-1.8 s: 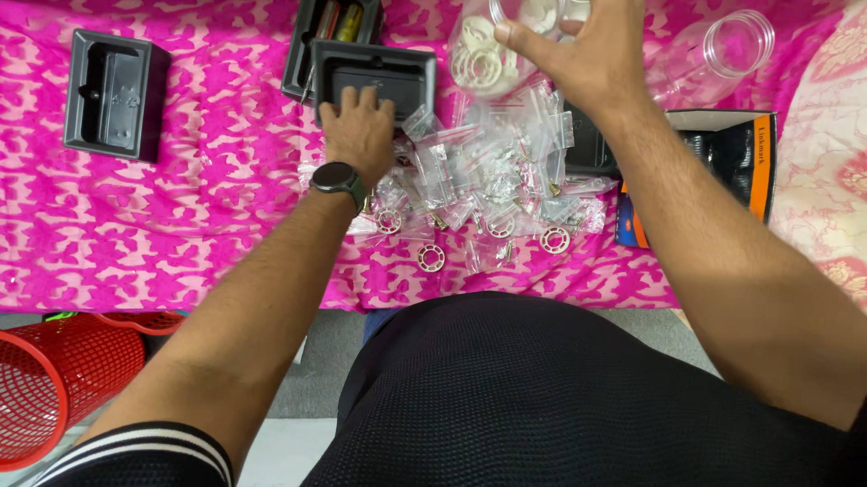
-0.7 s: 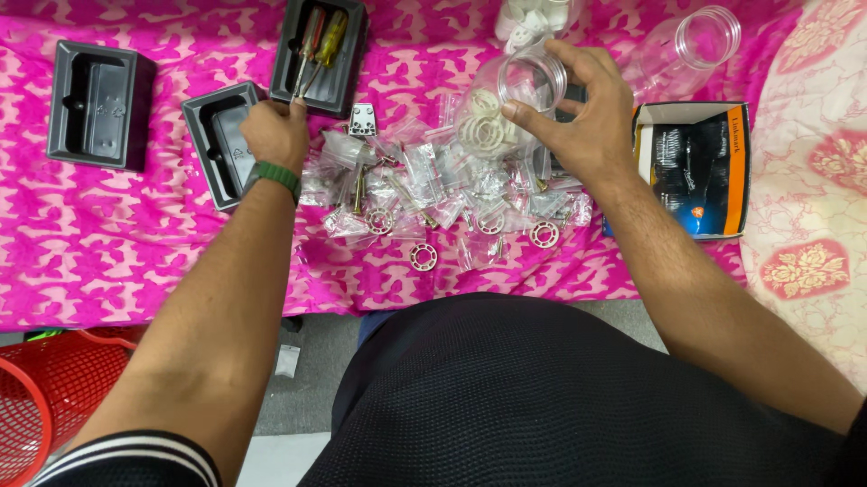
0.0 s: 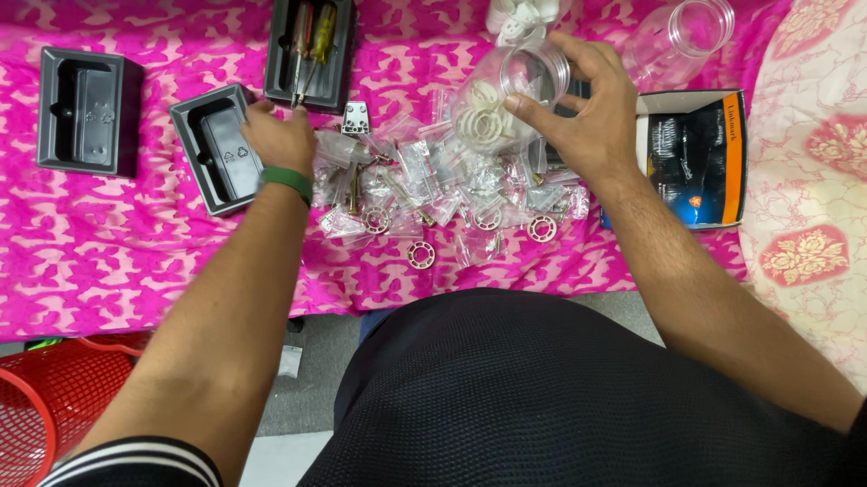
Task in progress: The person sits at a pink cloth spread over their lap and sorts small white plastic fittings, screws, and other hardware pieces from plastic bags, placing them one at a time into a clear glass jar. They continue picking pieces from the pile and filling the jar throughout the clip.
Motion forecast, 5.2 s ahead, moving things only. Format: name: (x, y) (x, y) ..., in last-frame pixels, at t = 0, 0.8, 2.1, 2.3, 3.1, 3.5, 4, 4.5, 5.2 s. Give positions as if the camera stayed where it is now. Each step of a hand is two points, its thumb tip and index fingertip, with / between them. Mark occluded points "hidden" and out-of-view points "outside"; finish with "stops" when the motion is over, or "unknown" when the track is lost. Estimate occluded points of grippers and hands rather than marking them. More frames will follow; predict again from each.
clear jar of white rings: (507, 97) (467, 70) (429, 63) (429, 63) (429, 63) (429, 63) (429, 63) (429, 63) (444, 35)
white slotted plastic ring: (489, 215) (489, 215) (489, 215) (489, 215) (489, 215) (489, 215) (496, 189) (499, 175) (509, 161)
small clear hardware bag: hidden (341, 151) (376, 138) (356, 142) (348, 125) stops
bunch of clear plastic bags: (485, 165) (476, 160) (477, 145) (483, 138) (501, 109) stops
left hand: (303, 106)/(283, 101) (459, 223)/(458, 185) (370, 133)/(362, 127) (368, 137)/(361, 132) (433, 203)/(438, 193) (442, 212)/(439, 189) (445, 222)/(445, 195) (423, 88)/(417, 41) (434, 71)/(430, 55)
right hand: (512, 106)/(552, 41) (475, 74)/(505, 17) (478, 208)/(473, 168) (486, 170)/(490, 152) (492, 201)/(480, 182) (491, 224)/(480, 201) (486, 197)/(494, 181) (489, 178)/(497, 162) (496, 166)/(502, 152)

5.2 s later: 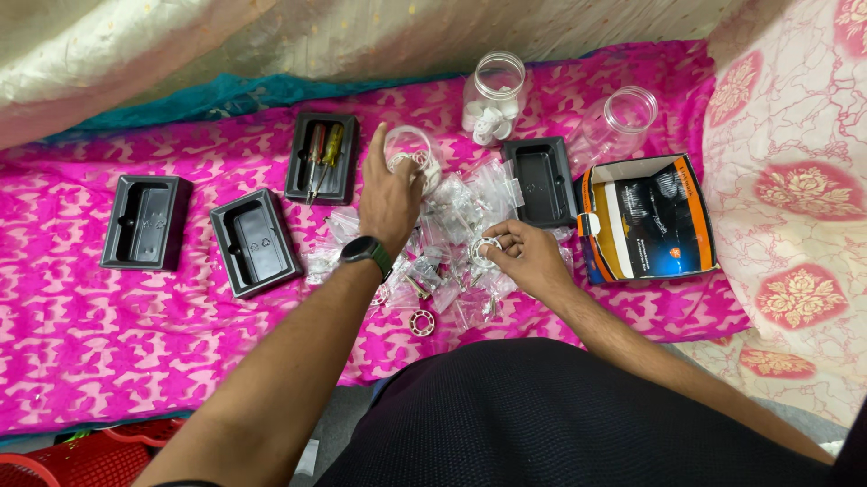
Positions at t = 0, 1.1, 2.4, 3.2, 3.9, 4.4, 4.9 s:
clear jar of white rings: (412, 160) (446, 240) (467, 235) (471, 231) (472, 224) (469, 245) (487, 238)
white slotted plastic ring: (488, 248) (470, 199) hidden hidden hidden hidden hidden
left hand: (419, 179)/(415, 167) (468, 262)/(440, 203) (463, 264)/(451, 198) (469, 264)/(450, 190) (472, 251)/(444, 185) (468, 256)/(469, 221) (462, 235)/(463, 231)
right hand: (483, 251)/(488, 238) (474, 199)/(473, 189) (459, 263)/(461, 246) (461, 255)/(462, 245) (466, 246)/(465, 234) (468, 253)/(468, 244) (467, 256)/(469, 219)

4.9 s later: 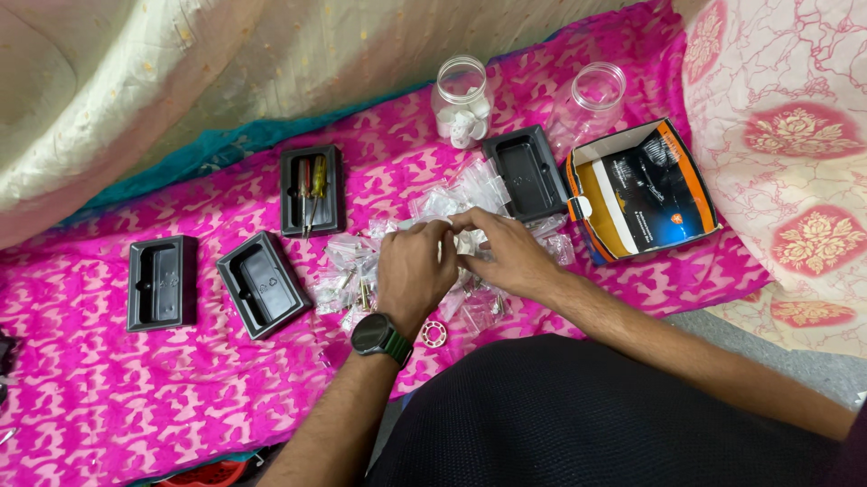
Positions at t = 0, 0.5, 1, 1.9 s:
left hand: (448, 242)/(449, 237) (476, 264)/(456, 259) (466, 269)/(454, 264) (450, 236)/(427, 225)
right hand: (459, 260)/(455, 223) (465, 287)/(450, 214) (468, 291)/(449, 217) (452, 291)/(479, 212)

